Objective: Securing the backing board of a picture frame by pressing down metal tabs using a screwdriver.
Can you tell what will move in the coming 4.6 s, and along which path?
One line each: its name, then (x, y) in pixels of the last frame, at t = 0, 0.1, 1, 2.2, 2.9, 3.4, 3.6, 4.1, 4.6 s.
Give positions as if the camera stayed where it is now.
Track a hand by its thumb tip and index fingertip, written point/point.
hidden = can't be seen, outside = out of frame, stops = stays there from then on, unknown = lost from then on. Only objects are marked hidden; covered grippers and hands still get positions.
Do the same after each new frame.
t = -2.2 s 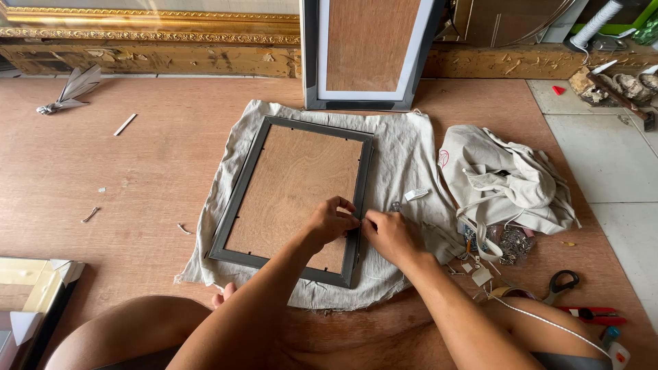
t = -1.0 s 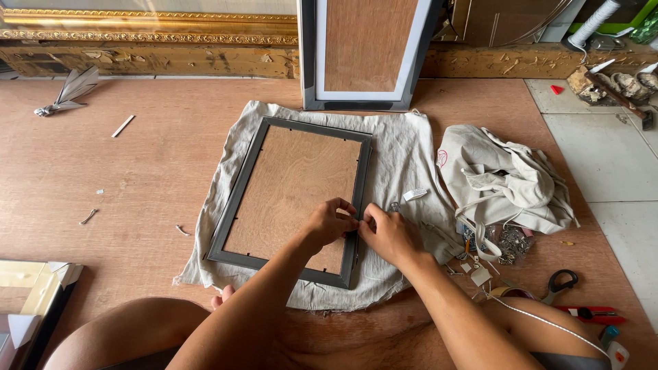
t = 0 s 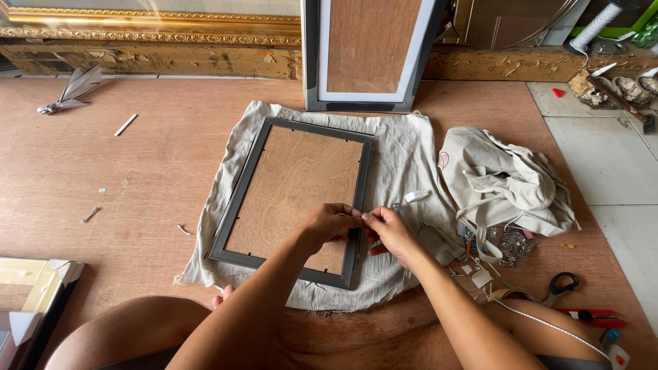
screwdriver with clear handle and red collar: (378, 241) (378, 241) (391, 180) (357, 224) (412, 191) (373, 197) stops
left hand: (365, 221)/(360, 218) (365, 222)/(361, 218) (353, 229)/(355, 225) (347, 226)/(350, 222) stops
right hand: (363, 216)/(364, 224) (363, 213)/(364, 223) (391, 179)/(400, 156) (352, 235)/(346, 213) (406, 190)/(423, 177) (364, 202)/(372, 184) (365, 202)/(373, 185) (367, 200)/(376, 183) (364, 204)/(375, 191)

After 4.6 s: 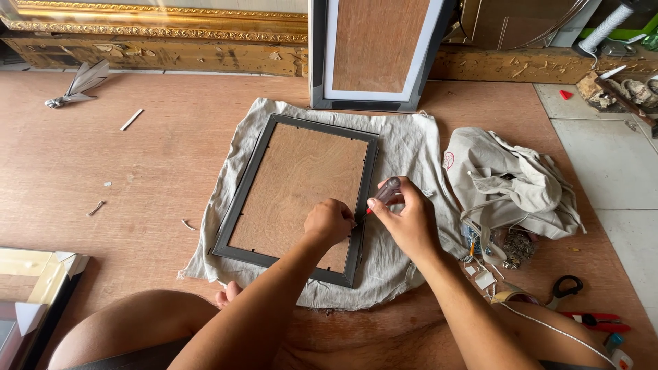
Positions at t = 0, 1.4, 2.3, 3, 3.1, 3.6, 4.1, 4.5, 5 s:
right hand: (368, 203)/(379, 190) (380, 205)/(383, 187) (385, 209)/(384, 188) (376, 194)/(404, 196) (387, 210)/(384, 186) (376, 191)/(403, 201) (380, 190)/(391, 204) (393, 203)/(379, 204) (388, 215)/(367, 180)

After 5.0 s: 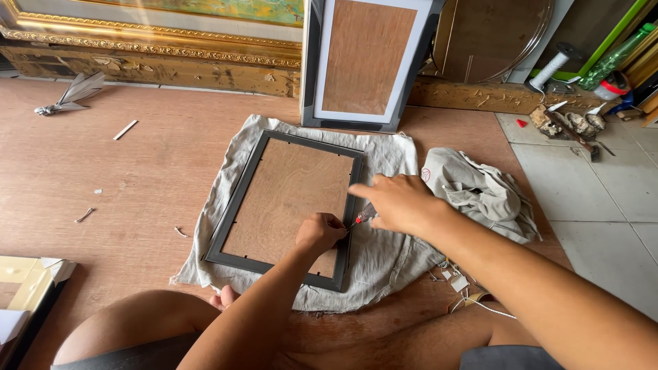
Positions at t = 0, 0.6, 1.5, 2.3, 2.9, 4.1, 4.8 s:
screwdriver with clear handle and red collar: (366, 214) (369, 211) (360, 212) (371, 215) (364, 221) (356, 227) (357, 225)
right hand: (373, 223)/(355, 192) (371, 220)/(359, 187) (368, 204)/(364, 210) (370, 202)/(381, 211) (368, 215)/(375, 224) (381, 219)/(362, 227) (383, 212)/(373, 222)

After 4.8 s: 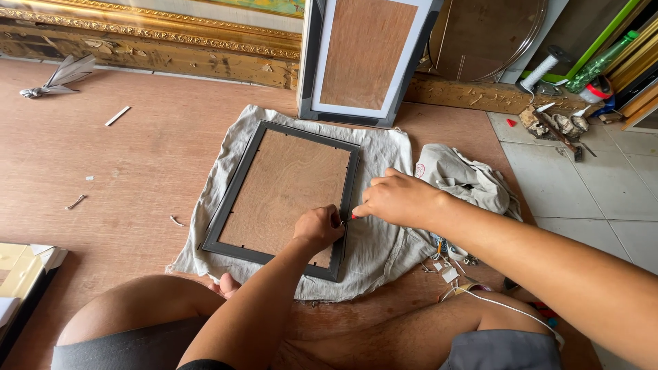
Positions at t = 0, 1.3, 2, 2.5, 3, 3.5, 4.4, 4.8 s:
right hand: (378, 203)/(368, 213) (376, 204)/(363, 209) (374, 211)/(370, 214) (364, 206)/(371, 193) (346, 200)/(349, 205) (367, 208)/(357, 219) (353, 214)/(342, 209) (374, 198)/(346, 204)

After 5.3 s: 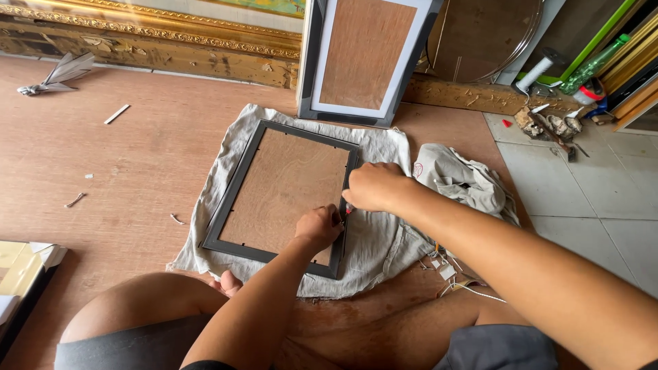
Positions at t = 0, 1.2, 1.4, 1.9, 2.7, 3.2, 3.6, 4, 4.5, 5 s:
screwdriver with clear handle and red collar: (350, 209) (353, 216) (369, 212) (347, 211) (345, 213) (347, 213) (362, 211) (345, 215) (348, 219) (364, 213)
right hand: (345, 194)/(359, 193) (354, 213)/(354, 209) (373, 208)/(383, 222) (351, 214)/(345, 213) (344, 213)/(340, 210) (362, 204)/(362, 210) (361, 215)/(369, 211) (348, 215)/(347, 218) (359, 210)/(364, 218) (379, 223)/(352, 200)

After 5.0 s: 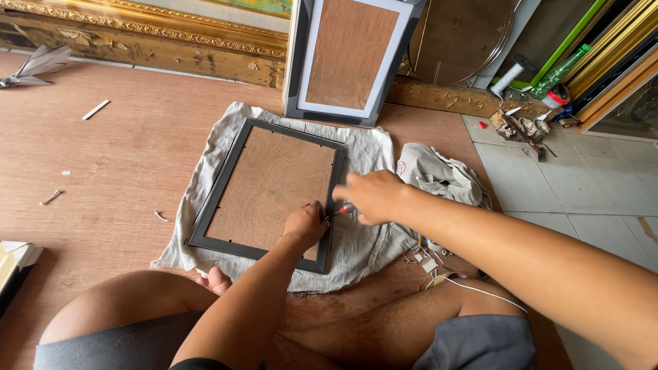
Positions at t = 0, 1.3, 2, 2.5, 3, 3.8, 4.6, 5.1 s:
screwdriver with clear handle and red collar: (347, 209) (333, 209) (335, 207) (332, 213) hidden hidden hidden (334, 209)
right hand: (362, 219)/(336, 197) (332, 204)/(342, 213) (333, 198)/(344, 210) (335, 210)/(335, 214) (340, 208)/(346, 212) (342, 206)/(348, 212) (347, 201)/(340, 206) (341, 213)/(331, 210)

